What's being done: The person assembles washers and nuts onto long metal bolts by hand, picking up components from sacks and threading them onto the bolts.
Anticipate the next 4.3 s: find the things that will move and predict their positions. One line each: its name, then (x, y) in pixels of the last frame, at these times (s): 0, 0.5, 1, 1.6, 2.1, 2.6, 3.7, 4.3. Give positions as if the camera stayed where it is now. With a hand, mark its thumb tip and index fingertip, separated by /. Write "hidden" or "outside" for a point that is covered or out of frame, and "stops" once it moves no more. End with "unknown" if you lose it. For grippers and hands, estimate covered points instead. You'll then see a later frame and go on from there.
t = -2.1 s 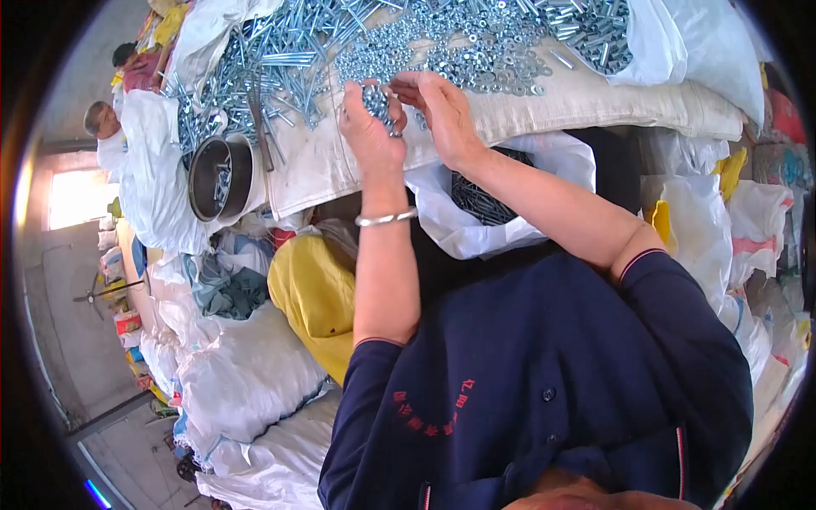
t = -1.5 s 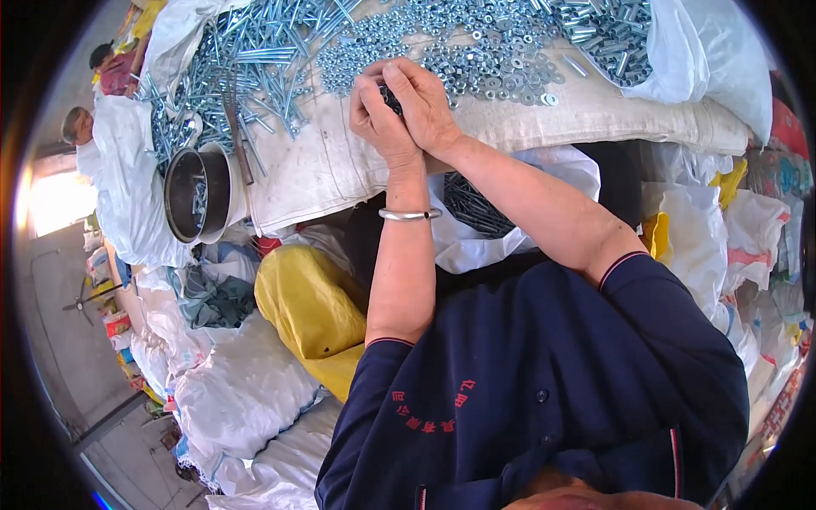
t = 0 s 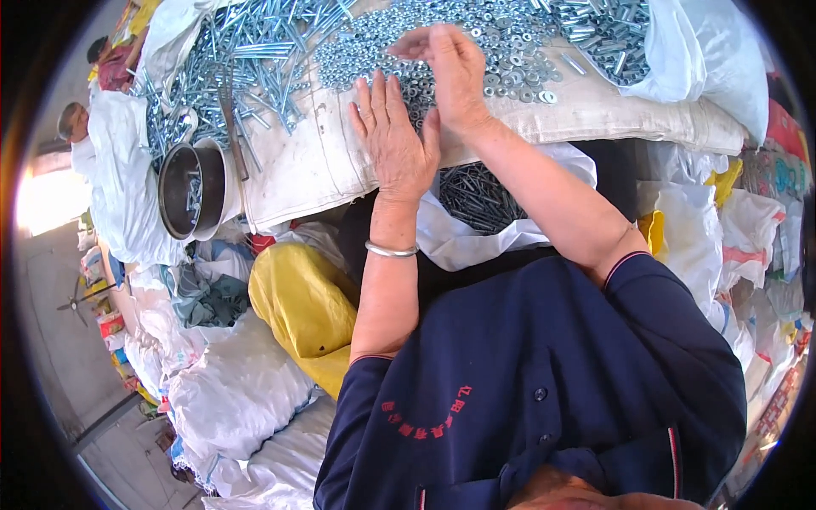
bundle of long silver bolts: hidden hidden hidden hidden hidden hidden (255, 56) (246, 82)
left hand: (439, 112)/(390, 79) (450, 102)/(387, 65) (456, 95)/(396, 63) (290, 99)/(264, 111) (291, 95)/(277, 95) (268, 84)/(268, 98) (274, 71)/(256, 80) (258, 78)/(260, 87)
right hand: (436, 28)/(405, 40) (548, 76)/(552, 47) (521, 96)/(516, 68) (531, 92)/(533, 76) (535, 97)/(535, 80) (538, 101)/(537, 83) stops

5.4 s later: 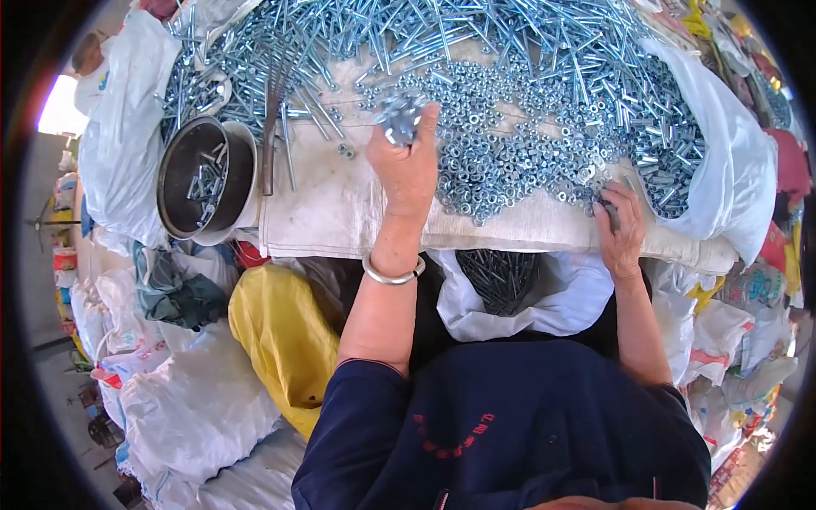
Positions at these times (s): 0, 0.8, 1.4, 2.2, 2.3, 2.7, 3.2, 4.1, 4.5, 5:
bundle of long silver bolts: (402, 120) (409, 131) (430, 139) (433, 139) (430, 140) (411, 116) (359, 134) (439, 122) (396, 101) (388, 127)
left hand: (428, 106)/(408, 117) (449, 149)/(422, 100) (466, 165)/(457, 146) (466, 168)/(456, 158) (466, 169)/(456, 159) (454, 144)/(447, 146) (364, 103)/(391, 93) (454, 130)/(444, 117) (424, 108)/(425, 111) (404, 114)/(414, 95)
right hand: (600, 207)/(606, 193) (359, 153)/(347, 86) (433, 152)/(397, 98) (443, 118)/(419, 115) (438, 119)/(412, 117) (430, 13)/(402, 7) (414, 136)/(407, 120) (437, 118)/(428, 96) (455, 52)/(451, 51) (451, 106)/(459, 106)

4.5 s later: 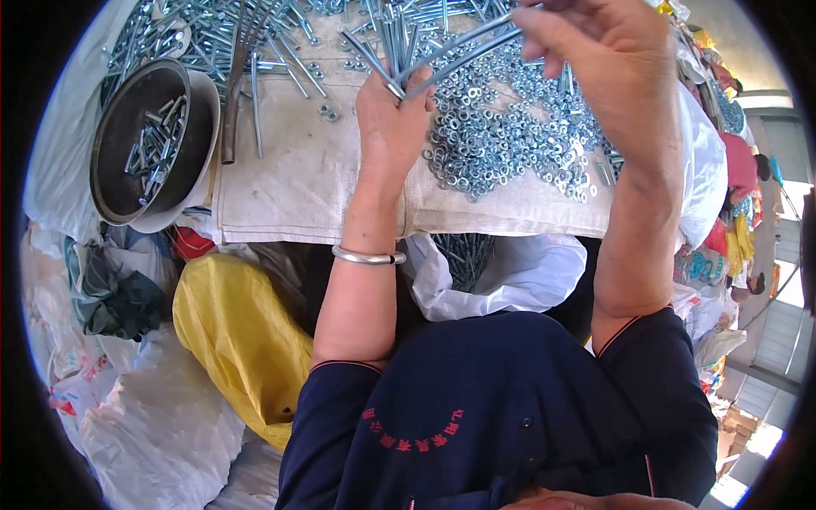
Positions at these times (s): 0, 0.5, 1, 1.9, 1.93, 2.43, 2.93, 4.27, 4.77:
bundle of long silver bolts: (395, 61) (391, 87) (376, 69) (441, 86) (438, 93) (507, 124) (564, 263) (447, 299) (482, 305)
left hand: (427, 73)/(425, 77) (415, 74)/(427, 57) (411, 71)/(416, 59) (444, 130)/(433, 88) (441, 133)/(429, 87) (515, 164)/(504, 137) (557, 305)/(547, 302) (459, 316)/(454, 326) (493, 330)/(481, 335)
right hand: (528, 21)/(526, 20) (464, 75)/(470, 77) (448, 73)/(452, 66) (393, 123)/(375, 69) (392, 121)/(378, 79) (538, 41)/(518, 26) (592, 240)/(558, 207) (645, 502)/(646, 506) (715, 447)/(728, 443)

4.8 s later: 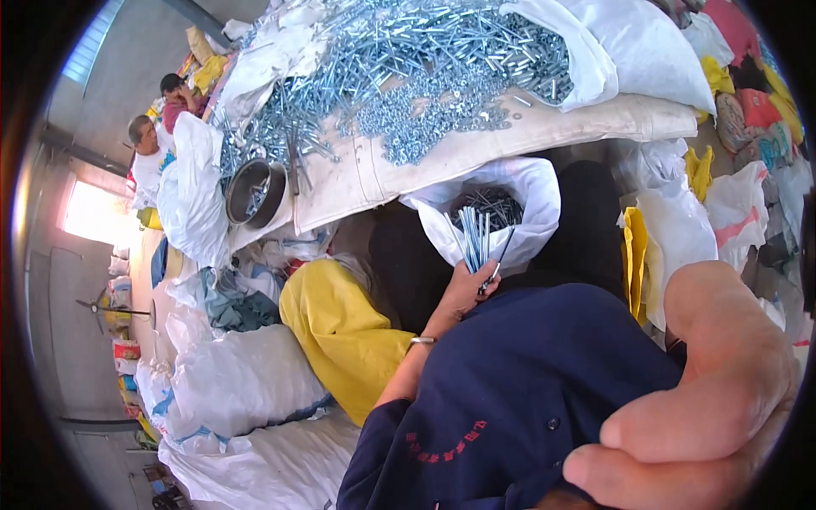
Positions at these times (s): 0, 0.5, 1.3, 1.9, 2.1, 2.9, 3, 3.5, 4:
bundle of long silver bolts: (474, 242) (463, 241) (428, 218) (436, 211) (448, 210) (405, 213) stops
short metal sleeve: (522, 101) (522, 101) (501, 113) (488, 187) (474, 193) (429, 213) stops
left hand: (494, 262)/(491, 273) (483, 256)/(484, 271) (456, 229)/(457, 243) (464, 226)/(457, 237) (473, 229)/(463, 235) (423, 224)/(426, 229) stops
right hand: (483, 106)/(461, 81) (543, 174)/(535, 144) (504, 117)/(503, 119) (495, 176)/(494, 182) (481, 202)/(480, 201) (478, 132)/(474, 132) (480, 130)/(475, 128) (454, 142)/(444, 133) (469, 142)/(459, 132)

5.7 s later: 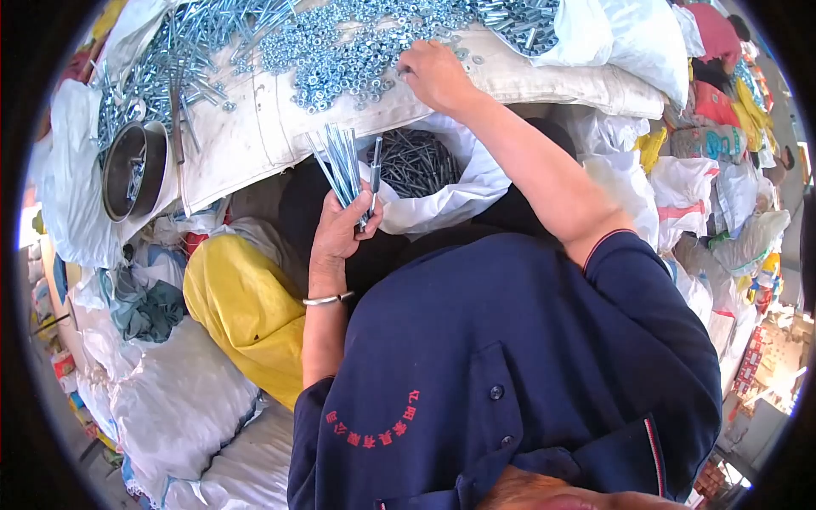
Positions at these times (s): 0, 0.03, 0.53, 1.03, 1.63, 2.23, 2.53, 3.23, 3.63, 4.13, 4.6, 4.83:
short metal sleeve: (375, 177) (374, 177) (378, 172) (381, 171) (382, 169) (384, 167) (390, 164) (394, 160) (393, 161) (391, 159) (389, 153) (394, 152)
flat silver washer: hidden hidden hidden hidden hidden (391, 90) (398, 116) (410, 118) (411, 117) (396, 143) (393, 136) (399, 136)
small silver hex nut: hidden hidden hidden hidden hidden hidden hidden hidden hidden hidden (415, 83) (413, 114)
left hand: (366, 192)/(366, 195) (366, 192)/(366, 195) (371, 188)/(372, 195) (373, 188)/(374, 194) (375, 188)/(375, 193) (378, 186)/(377, 192) (386, 180)/(382, 187) (393, 178)/(384, 189) (390, 178)/(383, 189) (389, 176)/(382, 189) (386, 170)/(381, 184) (392, 169)/(383, 183)
right hand: (408, 72)/(402, 67) (408, 69)/(402, 64) (396, 79)/(389, 71) (389, 80)/(384, 75) (392, 84)/(391, 81) (395, 90)/(388, 86) (401, 117)/(393, 106) (413, 122)/(410, 108) (416, 125)/(410, 111) (430, 101)/(420, 88) (422, 94)/(414, 84) (414, 118)/(404, 107)

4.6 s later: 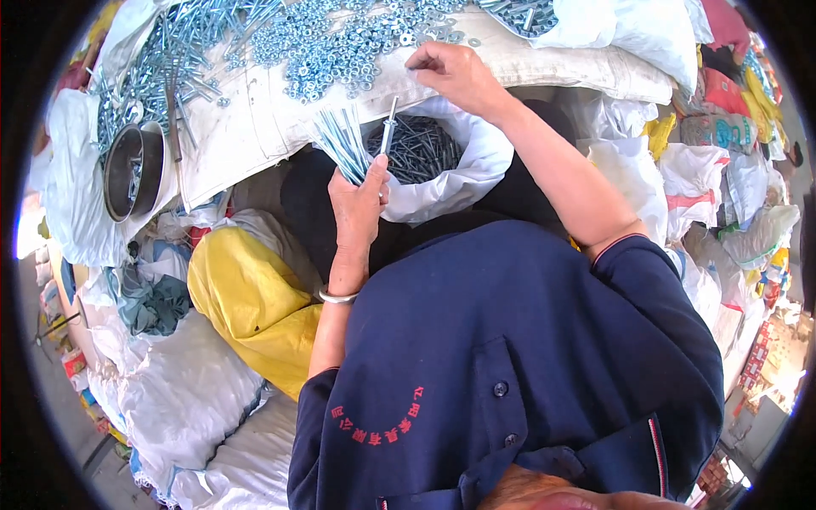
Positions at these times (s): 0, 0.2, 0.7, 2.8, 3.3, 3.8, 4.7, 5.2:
bundle of long silver bolts: (347, 149) (350, 146) (349, 151) outside outside (361, 3) (353, 65) (316, 92)
short metal sleeve: (385, 139) (391, 138) (394, 155) hidden hidden hidden hidden hidden
flat silver washer: (389, 122) (396, 122) (397, 141) hidden hidden hidden hidden hidden
small silver hex nut: (411, 68) (407, 99) (400, 135) hidden hidden hidden hidden hidden
left hand: (382, 157)/(378, 171) (388, 156)/(380, 170) (383, 156)/(382, 162) (412, 10)/(391, 18) (409, 15)/(390, 18) (403, 26)/(382, 33) (394, 81)/(384, 92) (360, 98)/(354, 112)
right hand: (418, 78)/(410, 68) (408, 103)/(399, 92) (400, 132)/(392, 134) (421, 22)/(413, 6) (404, 39)/(407, 16) (387, 82)/(402, 79) (377, 70)/(401, 32) (529, 15)/(537, 6)

